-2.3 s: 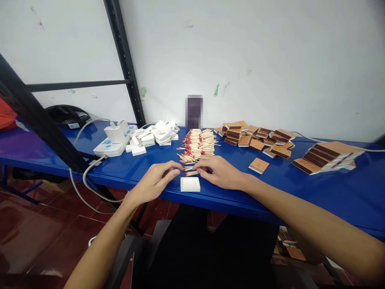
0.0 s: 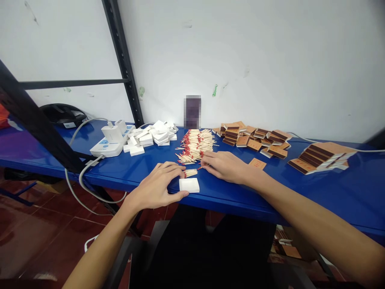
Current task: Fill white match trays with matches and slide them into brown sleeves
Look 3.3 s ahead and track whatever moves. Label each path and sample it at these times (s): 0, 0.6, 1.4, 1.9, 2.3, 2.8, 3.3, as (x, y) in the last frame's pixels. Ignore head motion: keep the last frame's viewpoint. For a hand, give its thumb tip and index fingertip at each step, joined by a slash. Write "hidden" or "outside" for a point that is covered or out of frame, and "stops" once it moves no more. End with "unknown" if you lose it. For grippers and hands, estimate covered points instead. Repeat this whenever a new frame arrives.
right hand: (203, 166)/(204, 167) (202, 169)/(205, 172) (191, 173)/(191, 174) (192, 173)/(189, 170) (189, 176)/(193, 175) (190, 174)/(196, 174) (190, 171)/(196, 172)

